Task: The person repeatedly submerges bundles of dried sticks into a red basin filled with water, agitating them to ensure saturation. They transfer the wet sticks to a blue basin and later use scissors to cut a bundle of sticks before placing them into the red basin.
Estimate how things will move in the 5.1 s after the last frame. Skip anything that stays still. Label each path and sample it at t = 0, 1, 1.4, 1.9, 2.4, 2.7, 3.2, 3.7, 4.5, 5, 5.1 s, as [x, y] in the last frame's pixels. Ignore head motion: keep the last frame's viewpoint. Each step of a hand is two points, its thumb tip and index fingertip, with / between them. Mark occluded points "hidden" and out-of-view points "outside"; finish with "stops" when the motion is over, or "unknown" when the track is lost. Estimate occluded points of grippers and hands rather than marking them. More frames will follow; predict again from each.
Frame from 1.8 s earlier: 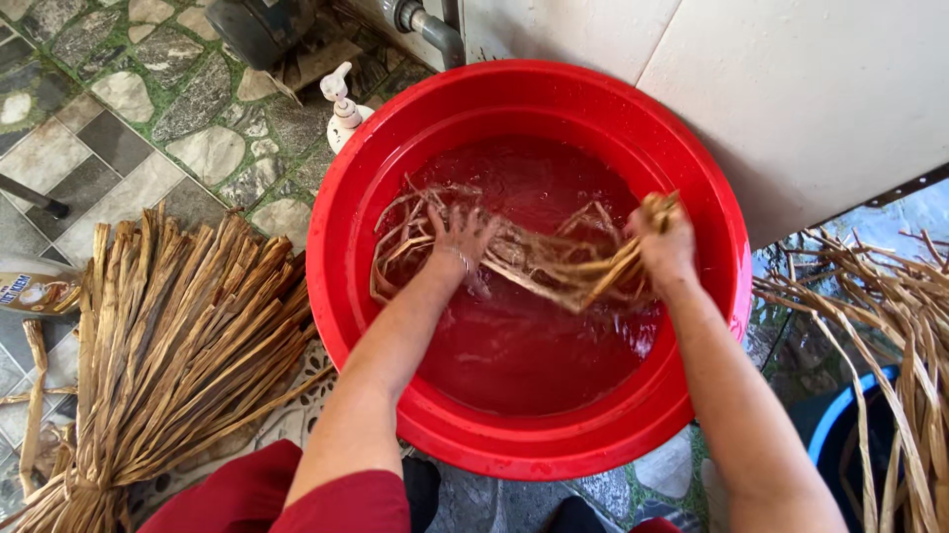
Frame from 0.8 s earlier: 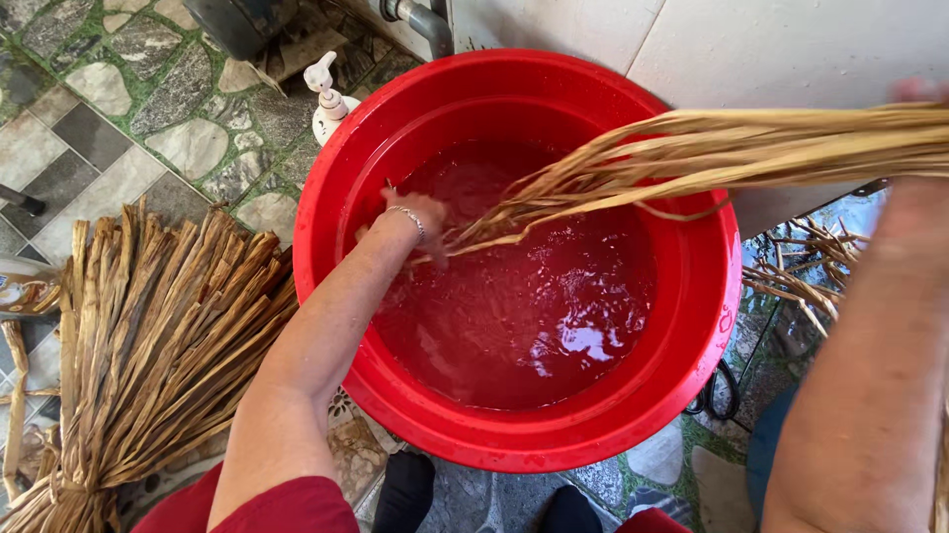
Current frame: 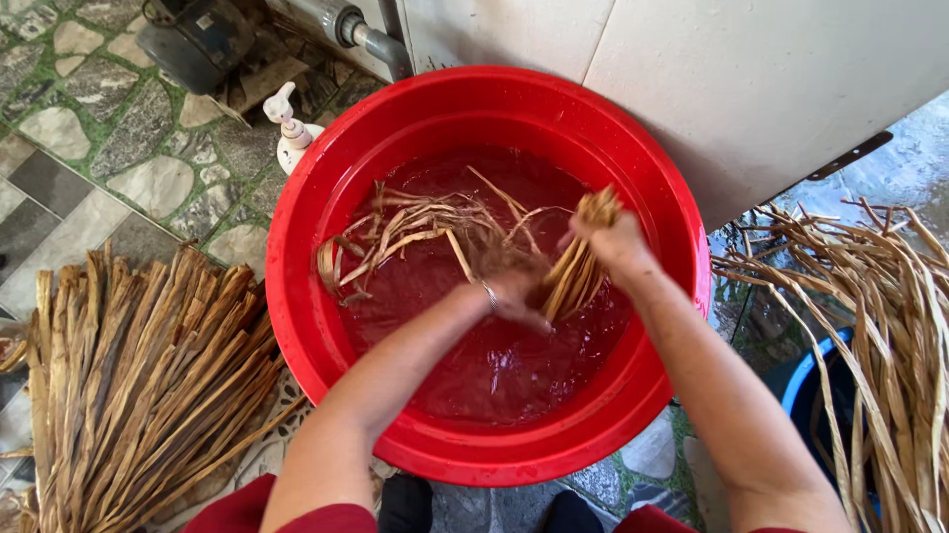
loose bunch of pale dried stalks: [512, 259] [749, 250] [859, 410] outside outside outside hidden hidden hidden hidden hidden
single dried stalk: hidden hidden [512, 271] [512, 271] [512, 271] [512, 271] [512, 271] [512, 271] [512, 269] [494, 277] [490, 275]
left hand: [543, 330]/[533, 278] [518, 284]/[516, 276] [566, 283]/[570, 275] outside [490, 274]/[498, 254] [438, 301]/[447, 281] [471, 295]/[485, 267] [443, 270]/[481, 244] [504, 298]/[497, 304] [477, 285]/[477, 283] [472, 278]/[475, 286]
right hand: [576, 215]/[575, 215] outside outside outside outside outside outside [804, 428]/[832, 391] [511, 259]/[504, 261] [541, 234]/[531, 244] [537, 236]/[530, 243]

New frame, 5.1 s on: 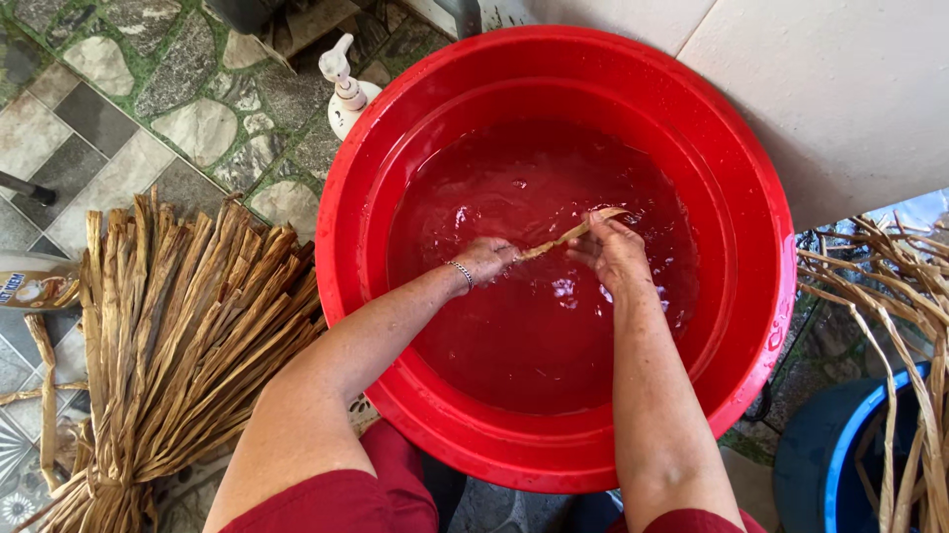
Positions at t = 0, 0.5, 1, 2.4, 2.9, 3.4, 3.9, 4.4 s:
single dried stalk: [537, 250] [523, 240] [549, 267] [537, 221] [504, 226] [503, 228] [527, 210] [525, 218]
left hand: [516, 251]/[518, 259] [500, 219]/[496, 218] [501, 237]/[501, 218] [512, 237]/[504, 217] [486, 177]/[483, 195] [504, 182]/[500, 192] [518, 215]/[523, 216] [504, 225]/[509, 225]
right hand: [593, 213]/[584, 220] [533, 244]/[526, 240] [531, 244]/[521, 245] [538, 214]/[533, 214] [514, 224]/[506, 236] [513, 221]/[508, 221] [540, 205]/[539, 206] [536, 226]/[528, 226]

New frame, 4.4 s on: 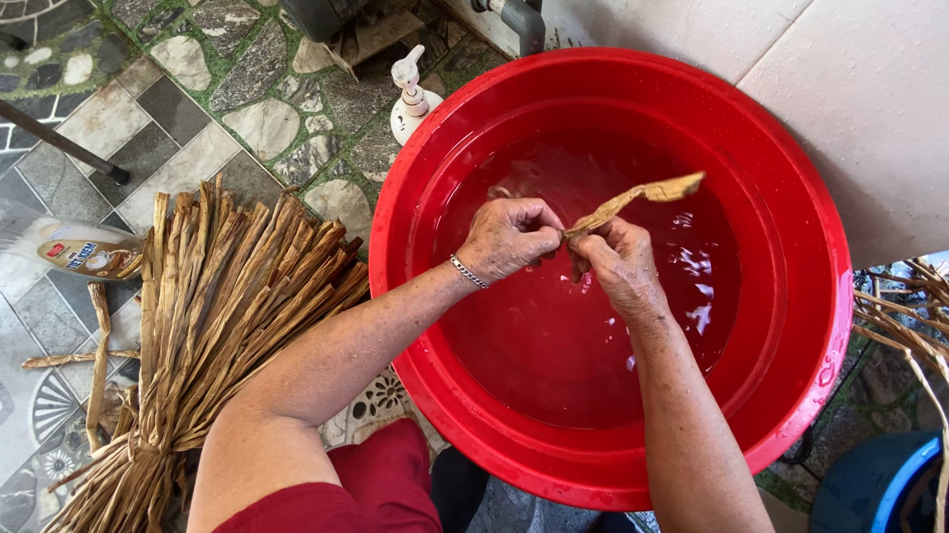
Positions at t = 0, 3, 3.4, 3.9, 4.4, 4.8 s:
single dried stalk: [572, 232] [609, 190] [578, 267] [605, 287] [584, 297] [583, 256]
left hand: [549, 238]/[554, 238] [612, 200]/[605, 191] [613, 214]/[614, 226] [606, 288]/[603, 300] [567, 316]/[560, 321] [563, 266]/[564, 277]
right hand: [582, 241]/[573, 241] [600, 182]/[598, 181] [601, 190]/[594, 191] [626, 257]/[615, 263] [705, 236]/[680, 243] [592, 244]/[585, 254]

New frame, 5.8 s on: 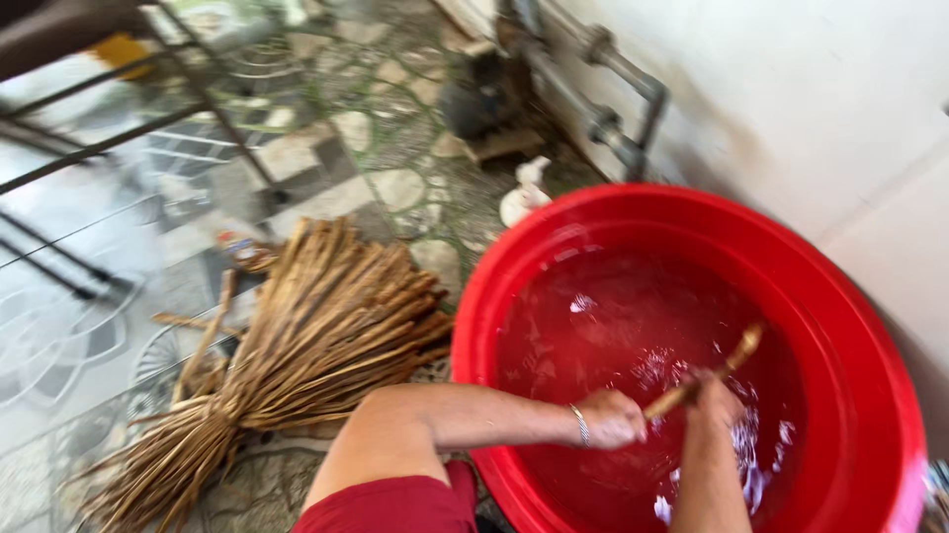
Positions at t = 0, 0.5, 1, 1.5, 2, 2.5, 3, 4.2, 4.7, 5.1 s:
single dried stalk: [667, 401] [663, 332] [660, 321] [649, 309] [599, 374] [568, 362] [509, 339] outside hidden hidden
left hand: [642, 433]/[639, 442] [624, 367]/[612, 379] [638, 389]/[632, 387] [635, 415]/[633, 401] [530, 360]/[535, 351] [632, 376]/[619, 386] [531, 356]/[534, 357] [548, 367]/[554, 351] [555, 370]/[533, 367] [527, 382]/[537, 384]
right hand: [713, 377]/[711, 389] [646, 333]/[633, 342] [657, 339]/[643, 347] [663, 323]/[648, 332] [688, 356]/[683, 356] [666, 354]/[665, 353] [685, 326]/[680, 339] outside outside outside

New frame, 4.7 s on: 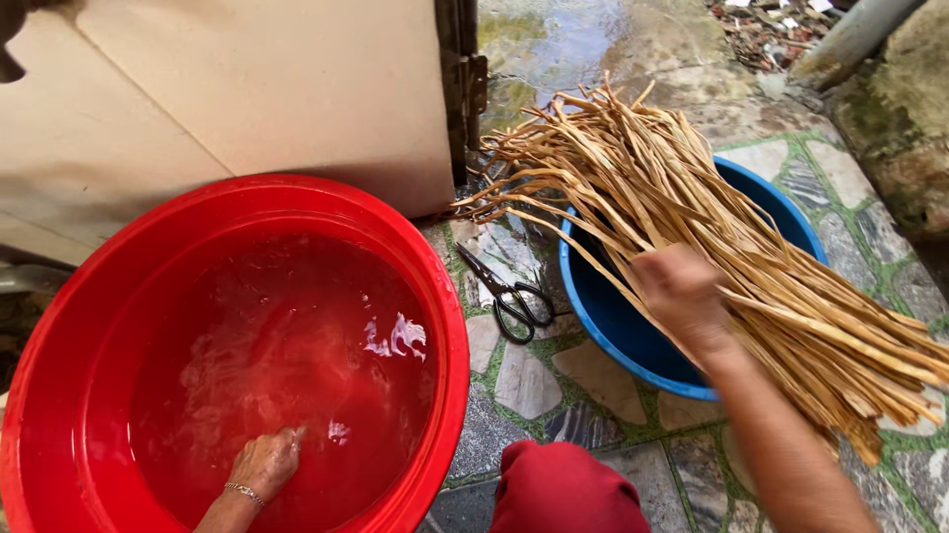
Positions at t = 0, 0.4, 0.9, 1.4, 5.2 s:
black scissors: [507, 296] [504, 301] [560, 306] [333, 334] hidden
left hand: [300, 433]/[289, 453] [296, 469]/[308, 456] [345, 408]/[344, 429] [331, 406]/[330, 390] outside
right hand: [637, 267]/[642, 272] [532, 322]/[533, 304] [554, 285]/[561, 274] [365, 343]/[371, 301] unknown

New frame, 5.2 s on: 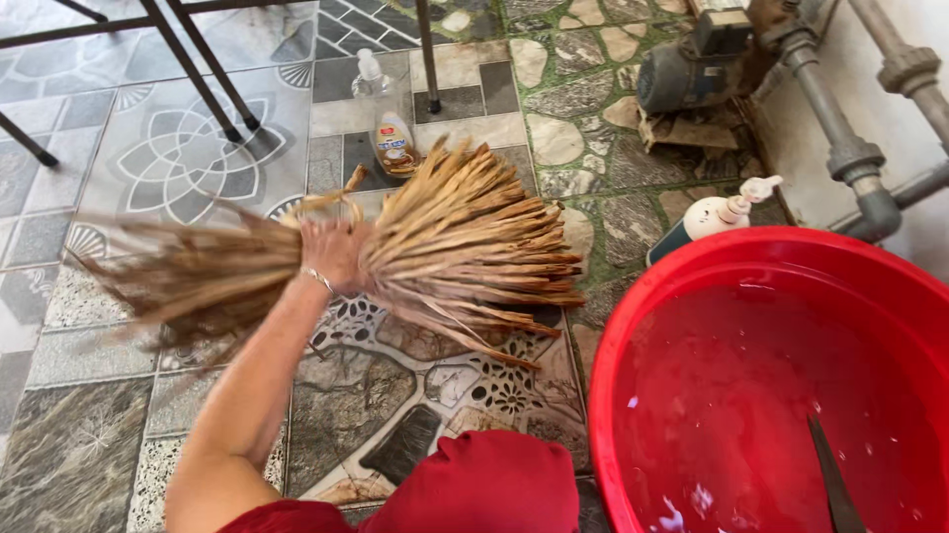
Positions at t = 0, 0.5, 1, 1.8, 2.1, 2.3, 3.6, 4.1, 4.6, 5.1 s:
large tied bundle of brown dried stalks: [408, 259] [523, 49] [631, 224] [736, 394] [731, 400] [732, 406] [763, 433] [755, 403] [808, 365] [767, 395]
left hand: [375, 289]/[370, 232] outside unknown

